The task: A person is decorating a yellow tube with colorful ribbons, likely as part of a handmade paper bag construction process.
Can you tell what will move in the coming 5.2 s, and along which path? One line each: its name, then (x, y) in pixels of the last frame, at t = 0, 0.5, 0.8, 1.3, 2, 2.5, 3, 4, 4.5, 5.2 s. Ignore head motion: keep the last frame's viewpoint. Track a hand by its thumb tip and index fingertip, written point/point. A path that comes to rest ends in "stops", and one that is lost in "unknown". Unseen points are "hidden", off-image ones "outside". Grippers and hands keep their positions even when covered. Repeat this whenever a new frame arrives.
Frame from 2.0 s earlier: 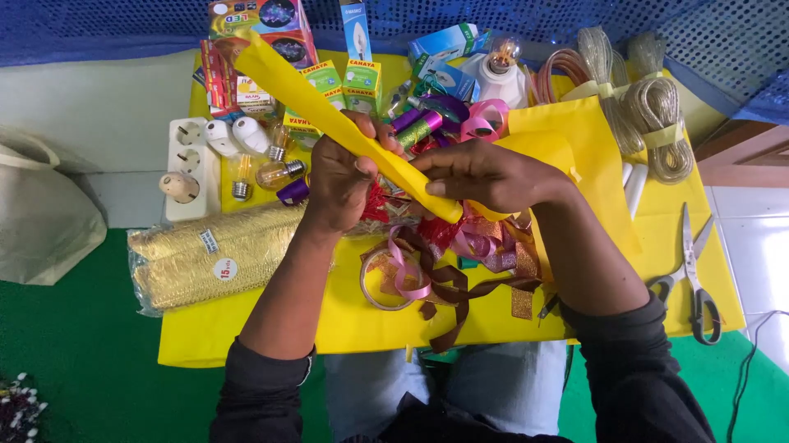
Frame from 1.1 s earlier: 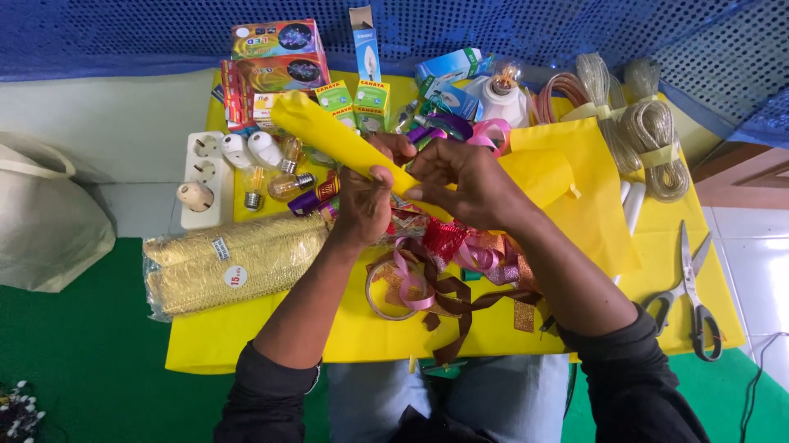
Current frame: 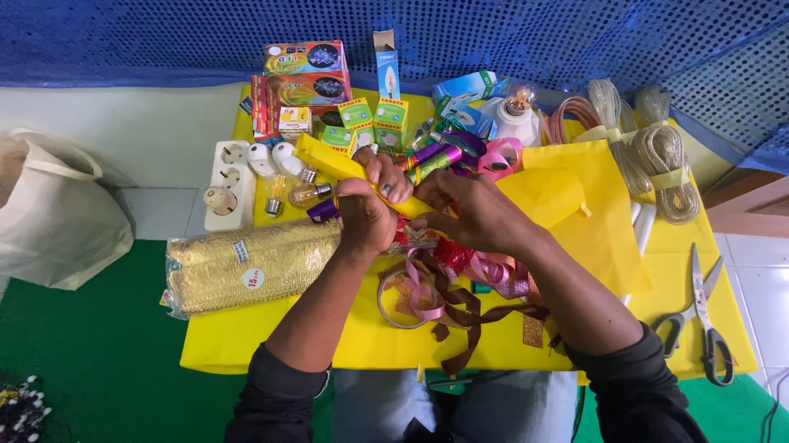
yellow paper tube: (367, 180) (374, 184) (382, 171) (395, 150) (400, 145) (402, 141) (393, 146) (397, 147) (397, 154) (412, 176)
left hand: (339, 191)/(374, 178) (328, 179)/(367, 162) (350, 166)/(385, 147) (398, 154)/(402, 132) (393, 156)/(405, 138) (400, 159)/(408, 144) (412, 160)/(405, 143) (413, 165)/(395, 137) (416, 163)/(401, 142) (416, 184)/(426, 171)
right hand: (421, 223)/(417, 200) (417, 215)/(410, 196) (424, 203)/(414, 182) (439, 183)/(431, 157) (439, 183)/(438, 155) (439, 181)/(442, 155) (431, 189)/(436, 164) (438, 199)/(425, 175) (428, 212)/(427, 181) (449, 192)/(447, 175)

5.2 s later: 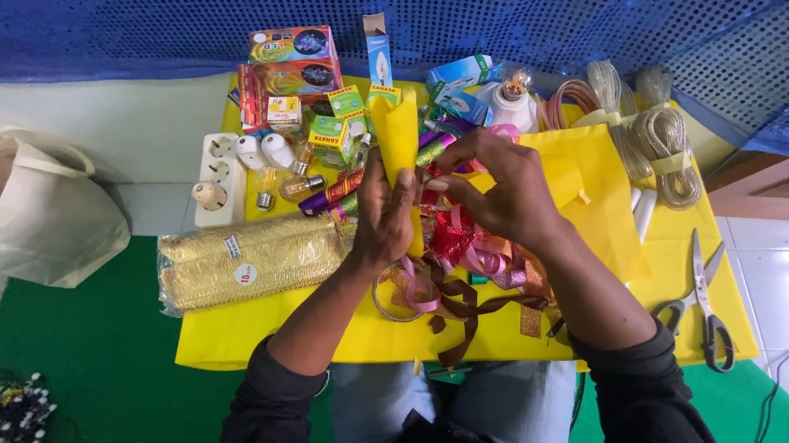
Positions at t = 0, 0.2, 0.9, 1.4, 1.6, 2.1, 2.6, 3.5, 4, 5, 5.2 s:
yellow paper tube: (401, 166) (412, 181) (429, 192) (421, 187) (421, 191) (423, 205) (427, 207) (427, 217) (421, 221) (347, 182) (353, 175)
left hand: (405, 175)/(415, 161) (421, 203)/(435, 160) (431, 232)/(445, 196) (427, 201)/(436, 188) (429, 205)/(433, 193) (433, 222)/(441, 202) (444, 223)/(441, 203) (445, 237)/(444, 209) (441, 232)/(441, 210) (278, 146)/(330, 131) (282, 142)/(333, 119)
right hand: (440, 183)/(437, 165) (443, 184)/(439, 158) (459, 178)/(460, 173) (437, 205)/(427, 205) (439, 209)/(429, 196) (438, 215)/(435, 210) (442, 215)/(449, 187) (440, 226)/(432, 220) (444, 226)/(433, 222) (403, 220)/(387, 198) (410, 216)/(389, 196)

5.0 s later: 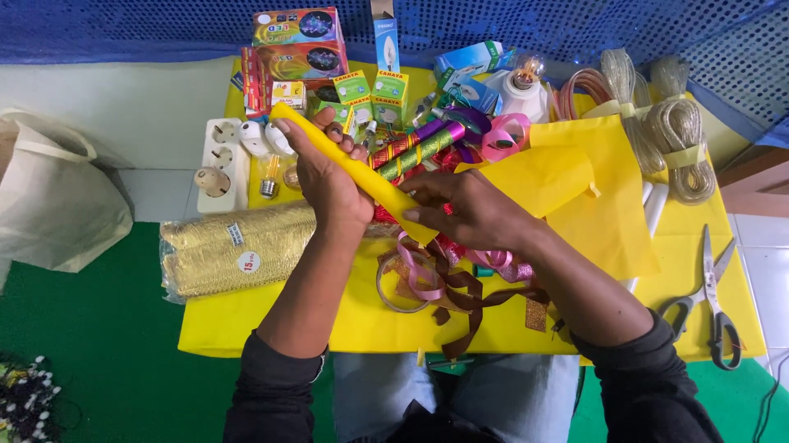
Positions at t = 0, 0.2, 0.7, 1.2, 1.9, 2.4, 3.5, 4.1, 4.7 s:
yellow paper tube: (354, 171) (360, 164) (384, 123) (383, 127) (359, 149) (334, 151) (327, 161) (348, 144) (326, 157)
left hand: (283, 132)/(336, 118) (288, 128)/(340, 106) (431, 154)/(399, 112) (423, 148)/(383, 112) (415, 180)/(417, 149) (396, 157)/(383, 141) (410, 169)/(390, 140) (414, 151)/(386, 121) (427, 162)/(389, 138)
right hand: (410, 210)/(394, 188) (417, 207)/(396, 186) (447, 172)/(435, 145) (454, 165)/(443, 137) (465, 176)/(442, 160) (456, 174)/(456, 159) (452, 159)/(448, 145) (448, 161)/(457, 135) (444, 161)/(447, 133)

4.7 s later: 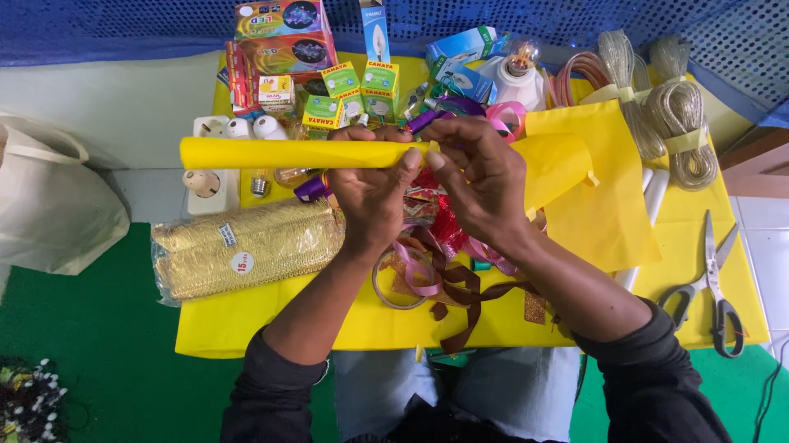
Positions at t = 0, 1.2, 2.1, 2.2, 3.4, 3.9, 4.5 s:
yellow paper tube: (311, 154) (307, 172) (317, 114) (312, 117) (321, 101) (316, 104) (352, 117)
left hand: (416, 155)/(376, 132) (421, 166)/(392, 154) (360, 147)/(366, 105) (356, 141)/(358, 109) (390, 140)/(362, 82) (375, 131)/(341, 82) (395, 137)/(367, 88)
right hand: (434, 154)/(436, 125) (430, 158)/(433, 141) (443, 143)/(436, 140) (431, 149)/(425, 144) (422, 162)/(419, 146) (437, 117)/(427, 107) (552, 170)/(540, 164)

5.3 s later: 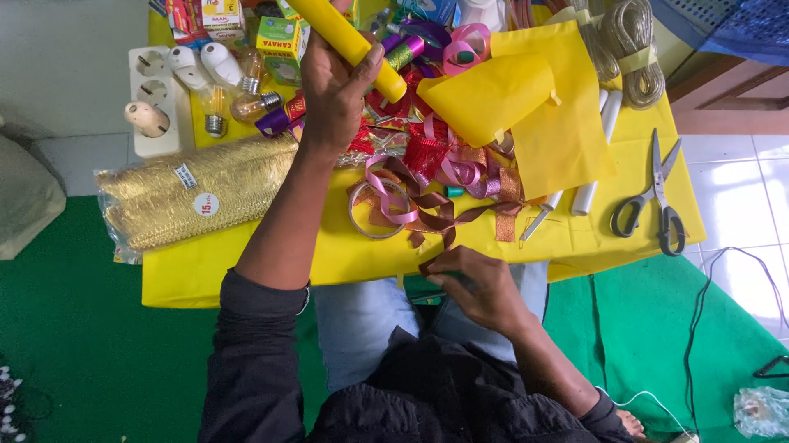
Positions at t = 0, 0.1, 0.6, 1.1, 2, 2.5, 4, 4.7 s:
yellow paper tube: (341, 37) (340, 36) (336, 27) (341, 30) (356, 22) (366, 5) (426, 31) (439, 38)
left hand: (379, 54)/(354, 4) (378, 54)/(351, 3) (380, 55)/outside (385, 61)/(362, 2) (342, 43)/(377, 11) (348, 41)/(386, 25) (420, 100)/(425, 97) (429, 104)/(434, 102)
right hand: (434, 277)/(430, 271) (424, 284)/(424, 273) (398, 294)/(399, 282) (397, 287)/(400, 281) (454, 180)/(462, 181) (425, 70)/(420, 49) (437, 78)/(448, 39) (435, 80)/(457, 30)

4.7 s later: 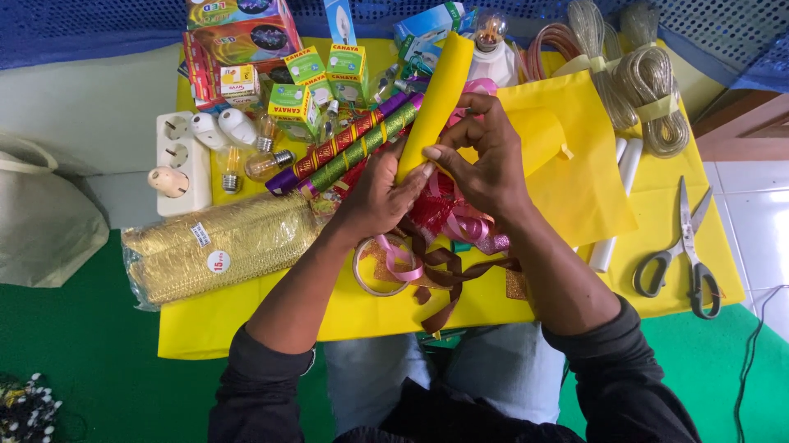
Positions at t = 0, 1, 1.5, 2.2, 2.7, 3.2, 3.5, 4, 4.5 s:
yellow paper tube: (435, 111) (362, 110) (360, 101) (263, 88) (250, 88) (273, 92) (295, 94) (313, 87) (317, 90)
curled yellow paper sheet: (538, 138) (538, 138) (538, 138) (538, 138) (538, 138) (538, 138) (538, 138) (490, 158) (551, 83)
flat yellow paper sheet: (581, 170) (581, 170) (581, 170) (581, 170) (581, 170) (581, 170) (581, 170) (581, 170) (544, 182)
left hand: (427, 174)/(433, 169) (379, 134)/(405, 123) (373, 130)/(387, 111) (262, 89)/(272, 69) (241, 90)/(254, 61) (265, 93)/(274, 62) (301, 99)/(303, 66) (323, 101)/(327, 74) (325, 102)/(330, 76)
right hand: (434, 149)/(453, 103) (423, 154)/(418, 146) (397, 183)/(394, 158) (408, 176)/(403, 162) (418, 165)/(415, 157) (423, 144)/(414, 136) (453, 145)/(452, 129) (482, 184)/(479, 132) (588, 100)/(586, 71)

